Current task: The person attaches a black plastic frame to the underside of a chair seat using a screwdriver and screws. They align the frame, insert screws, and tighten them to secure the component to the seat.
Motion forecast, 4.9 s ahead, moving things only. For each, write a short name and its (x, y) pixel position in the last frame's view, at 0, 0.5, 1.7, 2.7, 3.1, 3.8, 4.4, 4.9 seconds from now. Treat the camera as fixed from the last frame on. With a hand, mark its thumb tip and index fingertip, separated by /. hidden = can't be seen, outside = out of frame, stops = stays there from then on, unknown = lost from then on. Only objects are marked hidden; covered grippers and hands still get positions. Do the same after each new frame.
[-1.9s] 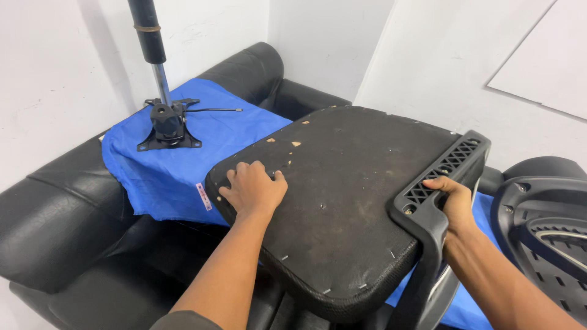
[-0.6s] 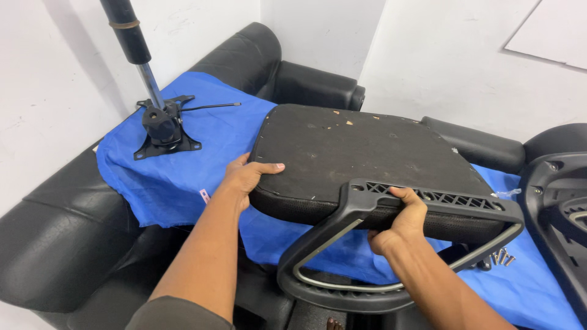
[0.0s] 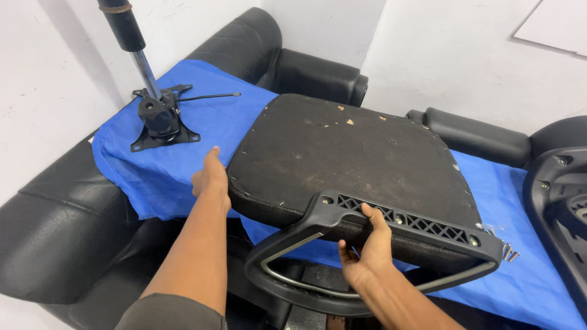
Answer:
black chair seat with attached armrest frame: (349, 165) (344, 180) (342, 173) (358, 170) (362, 170) (346, 170) (335, 173) (330, 173)
black-handled screwdriver: hidden (459, 231) (459, 231) (454, 215) (455, 219) (496, 213) (482, 233) (473, 234)
left hand: (217, 149)/(222, 169) (260, 191)/(228, 215) (291, 208)/(247, 196) (410, 255)/(408, 251) (414, 256)/(411, 252) (421, 265)/(422, 258) (420, 257)/(422, 256) (418, 259)/(417, 258)
right hand: (365, 205)/(358, 219) (342, 230)/(331, 244) (360, 239)/(355, 245) (440, 241)/(446, 228) (447, 241)/(455, 223) (489, 208)/(507, 200) (486, 214)/(501, 217) (474, 228)/(485, 215)

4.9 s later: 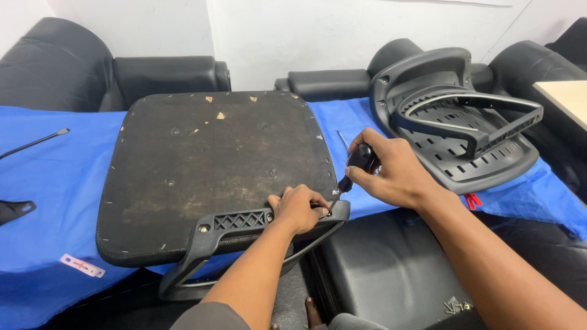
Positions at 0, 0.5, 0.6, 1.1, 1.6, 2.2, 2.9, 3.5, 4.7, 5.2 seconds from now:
black chair seat with attached armrest frame: (218, 172) (223, 165) (222, 166) (231, 166) stops
black-handled screwdriver: (349, 179) (353, 179) (354, 179) (360, 181) (354, 178) (355, 184) (354, 190) (355, 178) (355, 188) (359, 182)
left hand: (328, 213)/(328, 211) (333, 229)/(328, 210) (333, 227)/(327, 209) (339, 217)/(329, 210) stops
right hand: (351, 171)/(355, 155) (350, 183)/(347, 157) (354, 185)/(348, 159) (349, 184)/(353, 153) (342, 177)/(339, 165) (342, 150)/(351, 170) (347, 157)/(353, 175) (347, 154)/(355, 152) (345, 183)/(340, 153) (367, 169)/(356, 144)

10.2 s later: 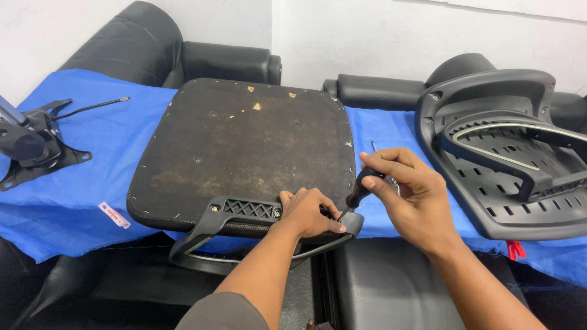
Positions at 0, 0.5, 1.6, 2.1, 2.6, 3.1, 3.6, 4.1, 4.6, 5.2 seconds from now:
black-handled screwdriver: (356, 195) (357, 193) (359, 191) (355, 192) (376, 174) (344, 175) (324, 187) stops
metal screw: hidden hidden (338, 221) (337, 221) (338, 220) (339, 218) (337, 213) (338, 204) (388, 186) (408, 195)
left hand: (344, 234)/(337, 221) (343, 233)/(336, 221) (342, 235)/(337, 220) (343, 236)/(336, 222) (342, 233)/(336, 221) (338, 226)/(335, 219) (341, 217)/(334, 216) (336, 199)/(336, 202) (320, 207)/(325, 197) (318, 208)/(321, 198)
right hand: (367, 184)/(361, 157) (368, 180)/(364, 153) (370, 185)/(365, 154) (370, 187)/(362, 147) (396, 164)/(402, 137) (366, 188)/(374, 176) (350, 206)/(355, 192) (339, 207)/(338, 197) (388, 190)/(391, 186) (410, 200)/(411, 195)

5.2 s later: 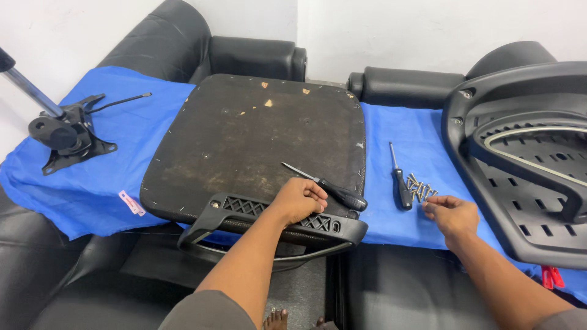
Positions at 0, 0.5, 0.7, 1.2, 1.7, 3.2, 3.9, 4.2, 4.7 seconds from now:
black-handled screwdriver: (330, 187) (330, 187) (330, 187) (326, 184) (325, 180) (270, 180) (266, 184) stops
metal screw: (425, 202) (415, 194) (412, 186) hidden hidden hidden hidden hidden hidden
left hand: (319, 208)/(324, 198) (318, 207)/(323, 196) (315, 208)/(323, 197) (305, 207)/(307, 195) (274, 208)/(277, 197) (275, 210)/(282, 203) (273, 210)/(279, 202) (271, 210)/(277, 201) (274, 216)/(278, 202)
right hand: (426, 206)/(429, 202) (415, 197)/(420, 197) (415, 187)/(418, 187) (351, 197)/(360, 185) (340, 194)/(344, 180) (252, 181)/(269, 144) (264, 174)/(252, 146) (260, 181)/(249, 149) (268, 173)/(252, 140)

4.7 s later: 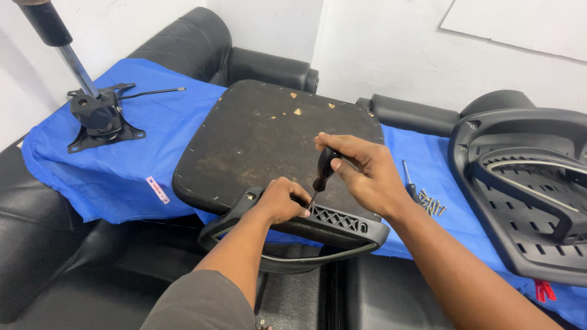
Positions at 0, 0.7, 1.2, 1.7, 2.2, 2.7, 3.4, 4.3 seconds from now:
left hand: (307, 215)/(312, 202) (313, 224)/(307, 208) stops

